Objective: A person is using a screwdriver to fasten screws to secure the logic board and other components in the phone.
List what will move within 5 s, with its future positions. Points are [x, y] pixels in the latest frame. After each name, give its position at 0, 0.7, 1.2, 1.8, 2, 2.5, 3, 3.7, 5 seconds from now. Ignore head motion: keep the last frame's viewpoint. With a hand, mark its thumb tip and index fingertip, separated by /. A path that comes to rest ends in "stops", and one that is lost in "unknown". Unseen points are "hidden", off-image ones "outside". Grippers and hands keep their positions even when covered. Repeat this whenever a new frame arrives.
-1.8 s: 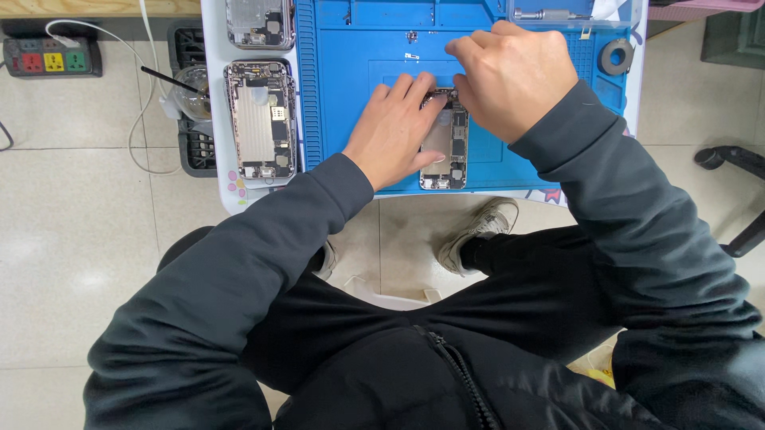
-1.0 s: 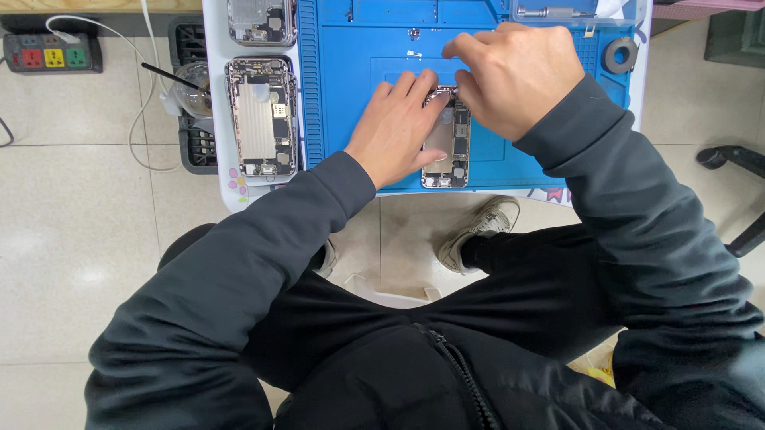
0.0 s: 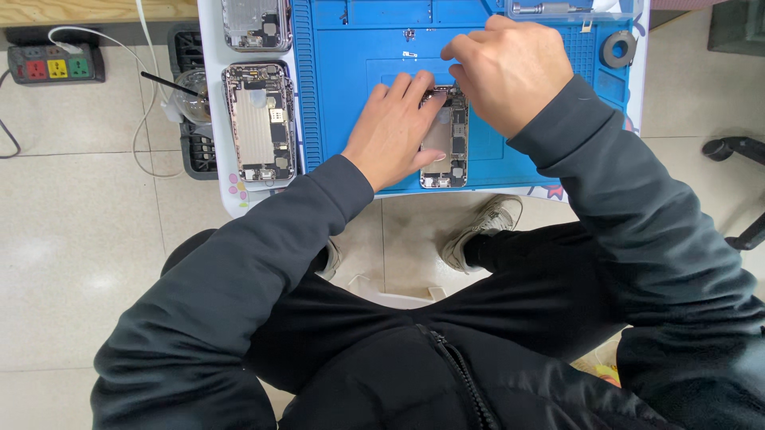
left hand: [439, 154]/[437, 96] [441, 154]/[438, 97] [441, 154]/[436, 99] [440, 152]/[436, 96] [439, 153]/[436, 96] [438, 153]/[436, 96] [437, 153]/[437, 96] [445, 142]/[435, 96] [439, 127]/[437, 94]
right hand: [454, 62]/[447, 50] [461, 61]/[452, 50] [451, 67]/[448, 52] [455, 57]/[453, 39] [450, 63]/[452, 49] [452, 65]/[455, 51] [449, 60]/[463, 55] [459, 54]/[471, 68] [453, 58]/[487, 86]

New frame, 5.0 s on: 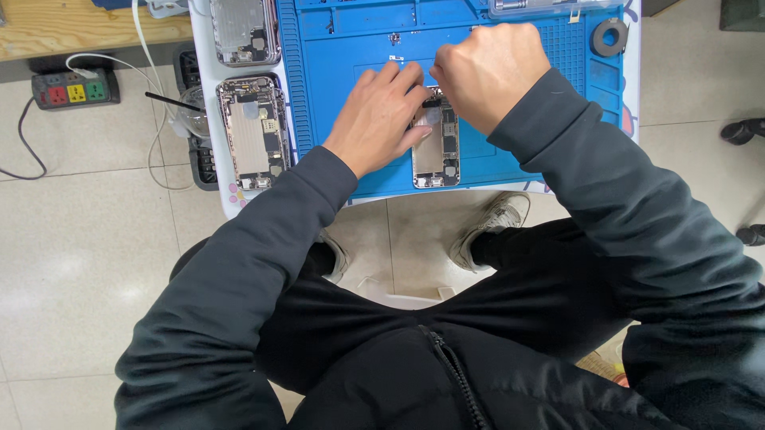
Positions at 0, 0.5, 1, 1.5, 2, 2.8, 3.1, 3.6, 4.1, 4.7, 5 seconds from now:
blue-handled precision screwdriver: hidden hidden [506, 50] [610, 51] [614, 82] hidden hidden hidden hidden [596, 84] [596, 84]
silver-gray precision screwdriver: [530, 5] [530, 5] [530, 5] [530, 5] [530, 5] [530, 5] [530, 5] [519, 2] [516, 4] [454, 68] [453, 68]
left hand: [427, 128]/[422, 96] [427, 130]/[420, 98] [426, 130]/[424, 95] [429, 129]/[432, 87] [431, 129]/[430, 89] [436, 133]/[431, 89] [436, 133]/[428, 90] [436, 141]/[428, 94] stops
right hand: [436, 59]/[471, 85] [443, 62]/[451, 52] [490, 49]/[495, 35] [615, 64]/[618, 49] [606, 84]/[626, 66] [552, 16]/outside [510, 18]/outside [512, 10]/[521, 2] outside [462, 63]/[466, 56] [460, 64]/[465, 57]

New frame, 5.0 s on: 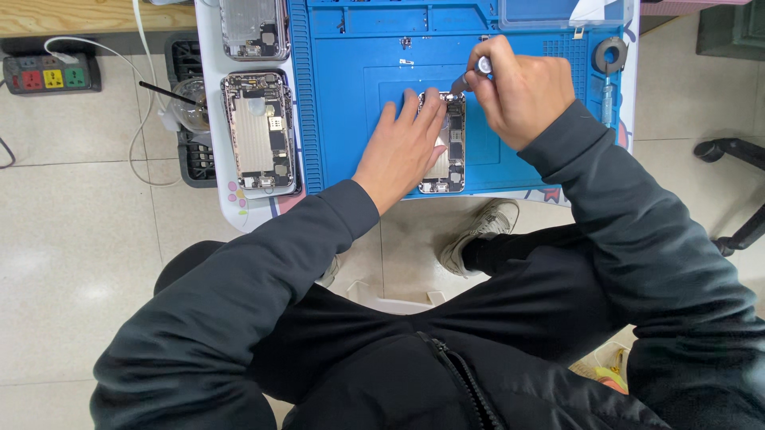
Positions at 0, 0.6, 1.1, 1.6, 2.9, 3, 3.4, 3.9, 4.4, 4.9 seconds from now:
silver-gray precision screwdriver: [470, 75] [467, 76] [459, 87] [456, 77] hidden hidden hidden hidden hidden hidden
right hand: [472, 72]/[478, 66] [470, 71]/[477, 64] [459, 73]/[461, 68] [444, 72]/[456, 63] [452, 73]/[451, 71] [445, 68]/[458, 67] [445, 71]/[459, 64] [456, 76]/[454, 65] [456, 67]/[451, 67] [455, 65]/[449, 67]

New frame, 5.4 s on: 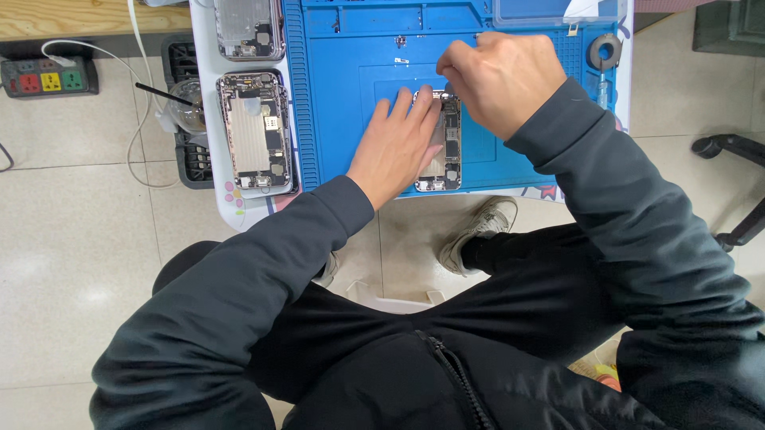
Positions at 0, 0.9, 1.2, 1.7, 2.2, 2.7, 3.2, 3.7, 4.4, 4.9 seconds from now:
right hand: [445, 68]/[448, 61] [447, 61]/[453, 62] [447, 64]/[447, 60] [446, 62]/[454, 61] [451, 61]/[449, 52] [460, 66]/[452, 58] [456, 69]/[452, 62] [454, 69]/[452, 68] [459, 70]/[462, 54] [459, 75]/[454, 63]

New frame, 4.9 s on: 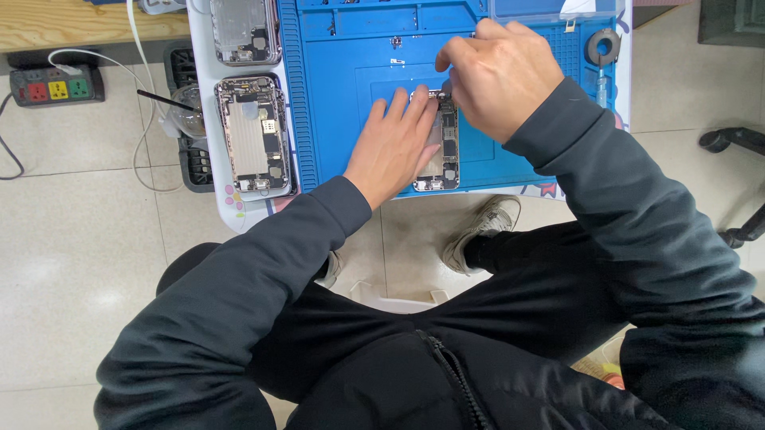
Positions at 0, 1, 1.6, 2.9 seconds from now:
silver-gray precision screwdriver: [448, 85] [448, 84] [475, 69] hidden
left hand: [439, 145]/[428, 100] [439, 145]/[429, 99] [439, 146]/[429, 97] [453, 139]/[432, 99]
right hand: [454, 74]/[448, 63] [451, 74]/[446, 67] [448, 76]/[457, 51] outside/[642, 8]

